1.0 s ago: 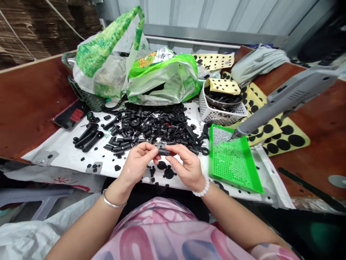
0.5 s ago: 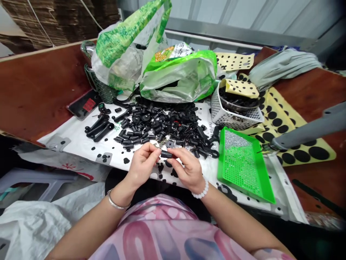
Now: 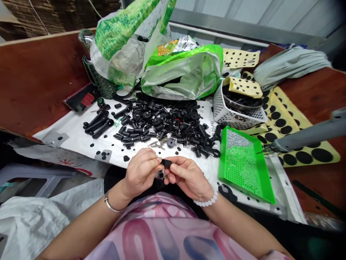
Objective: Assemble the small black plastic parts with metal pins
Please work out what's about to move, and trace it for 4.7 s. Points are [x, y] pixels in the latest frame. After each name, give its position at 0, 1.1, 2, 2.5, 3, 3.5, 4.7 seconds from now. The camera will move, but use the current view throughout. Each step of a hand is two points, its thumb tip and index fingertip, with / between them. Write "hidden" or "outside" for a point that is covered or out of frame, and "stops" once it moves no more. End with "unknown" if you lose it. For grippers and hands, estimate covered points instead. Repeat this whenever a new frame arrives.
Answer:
black plastic cylinder: [167, 163] [159, 165] hidden hidden hidden hidden hidden
left hand: [159, 166]/[162, 165] [152, 163]/[152, 166] [122, 127]/[123, 129] [123, 148]/[123, 142] [171, 130]/[171, 129] [191, 127]/[188, 128] [156, 160]/[156, 157]
right hand: [170, 166]/[165, 161] [160, 168]/[158, 165] [159, 159]/[152, 159] [200, 135]/[196, 132] [211, 130]/[209, 131] [228, 152]/[224, 152] [201, 139]/[198, 131]

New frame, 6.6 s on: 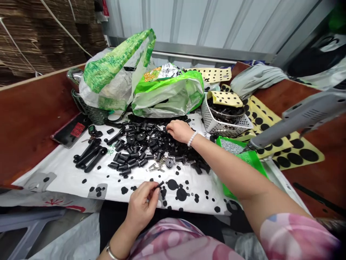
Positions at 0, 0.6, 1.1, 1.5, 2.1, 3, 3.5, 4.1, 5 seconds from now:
small dark pin: [161, 184] [161, 187] [158, 184] [154, 176] [164, 178] hidden hidden hidden hidden
black plastic cylinder: hidden hidden hidden [169, 135] [172, 178] [170, 186] [172, 187] [169, 196] [168, 206]
left hand: [156, 191]/[158, 186] [156, 193]/[159, 188] [153, 191]/[156, 184] [152, 183]/[152, 177] [165, 183]/[162, 176] [162, 191]/[164, 189] [165, 187]/[164, 186] [161, 198]/[162, 210] [157, 203]/[158, 214]
right hand: [169, 131]/[167, 131] [180, 126]/[178, 126] [155, 125]/[156, 122] [167, 132]/[165, 135] [176, 183]/[172, 175] [175, 187]/[169, 187] [176, 192]/[170, 184] [176, 199]/[166, 190] [169, 211]/[165, 208]

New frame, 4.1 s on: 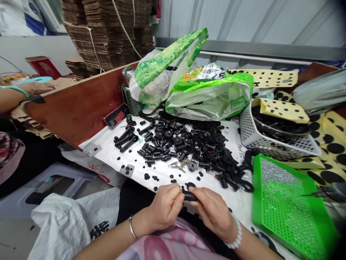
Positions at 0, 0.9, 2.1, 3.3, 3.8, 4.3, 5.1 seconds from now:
black plastic cylinder: [189, 196] [187, 205] hidden [191, 195] [192, 189] [192, 194] [161, 148]
left hand: [181, 194]/[179, 206] [177, 198]/[175, 208] [160, 145]/[159, 157] [184, 192]/[183, 201] [186, 178]/[180, 193] [185, 193]/[184, 201] [164, 153]/[164, 148]
right hand: [196, 202]/[189, 189] [187, 209]/[183, 206] [187, 187]/[186, 169] [196, 197]/[189, 192] [200, 198]/[195, 189] [195, 194]/[189, 191] [198, 176]/[188, 175]

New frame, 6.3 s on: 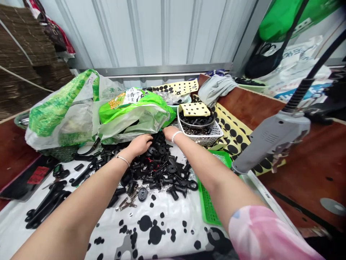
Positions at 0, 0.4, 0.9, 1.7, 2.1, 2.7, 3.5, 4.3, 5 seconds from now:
black plastic cylinder: hidden hidden [182, 146] [165, 188] [147, 211] [147, 220] [137, 244] hidden hidden
small dark pin: hidden hidden hidden [154, 187] [139, 206] hidden hidden hidden hidden
left hand: [152, 142]/[154, 140] [165, 156]/[163, 145] [175, 149]/[173, 146] [150, 187]/[151, 177] [138, 210]/[140, 200] [137, 225]/[138, 230] [127, 240]/[127, 257] [104, 212]/[101, 227] [176, 164]/[172, 164]
right hand: [164, 136]/[164, 133] [164, 143]/[165, 140] [181, 150]/[176, 146] [170, 188]/[168, 180] [152, 218]/[150, 205] [152, 224]/[148, 215] [147, 246]/[137, 238] [136, 232]/[141, 197] [200, 185]/[195, 176]

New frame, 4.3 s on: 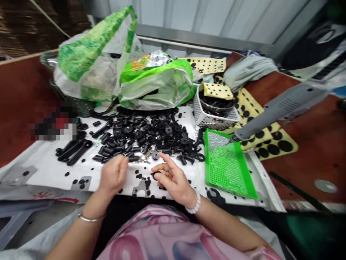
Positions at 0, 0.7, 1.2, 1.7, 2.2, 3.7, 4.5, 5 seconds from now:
black plastic cylinder: hidden hidden hidden hidden [166, 154] [152, 166] [154, 167] hidden
left hand: [127, 159]/[124, 169] [190, 136]/[186, 136] [194, 132]/[195, 131] [150, 146]/[150, 143] [162, 156]/[160, 152] [146, 165]/[147, 167] [148, 166]/[147, 168] [115, 136]/[113, 136]
right hand: [156, 176]/[159, 154] [216, 153]/[211, 146] [214, 148]/[208, 145] [181, 118]/[182, 117] [168, 158]/[168, 151] [153, 169]/[153, 165] [156, 171]/[156, 163] [176, 164]/[171, 156]

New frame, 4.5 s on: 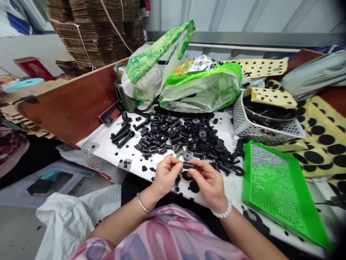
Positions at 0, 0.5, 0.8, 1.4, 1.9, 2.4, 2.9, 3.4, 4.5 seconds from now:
small dark pin: hidden hidden hidden hidden hidden hidden [192, 148] [194, 151] [193, 161]
left hand: [182, 162]/[180, 164] [153, 130]/[151, 131] [168, 127]/[166, 124] [220, 136]/[218, 135] [203, 132]/[201, 130] [215, 150]/[212, 147] [195, 148]/[194, 149] [194, 154]/[191, 151] [192, 165]/[187, 162]
right hand: [190, 169]/[189, 162] [211, 168]/[207, 159] [246, 168]/[240, 161] [243, 155]/[237, 153] [227, 144]/[226, 143] [225, 148]/[225, 149] [222, 138]/[217, 136] [218, 143]/[212, 136] [200, 167]/[196, 160]

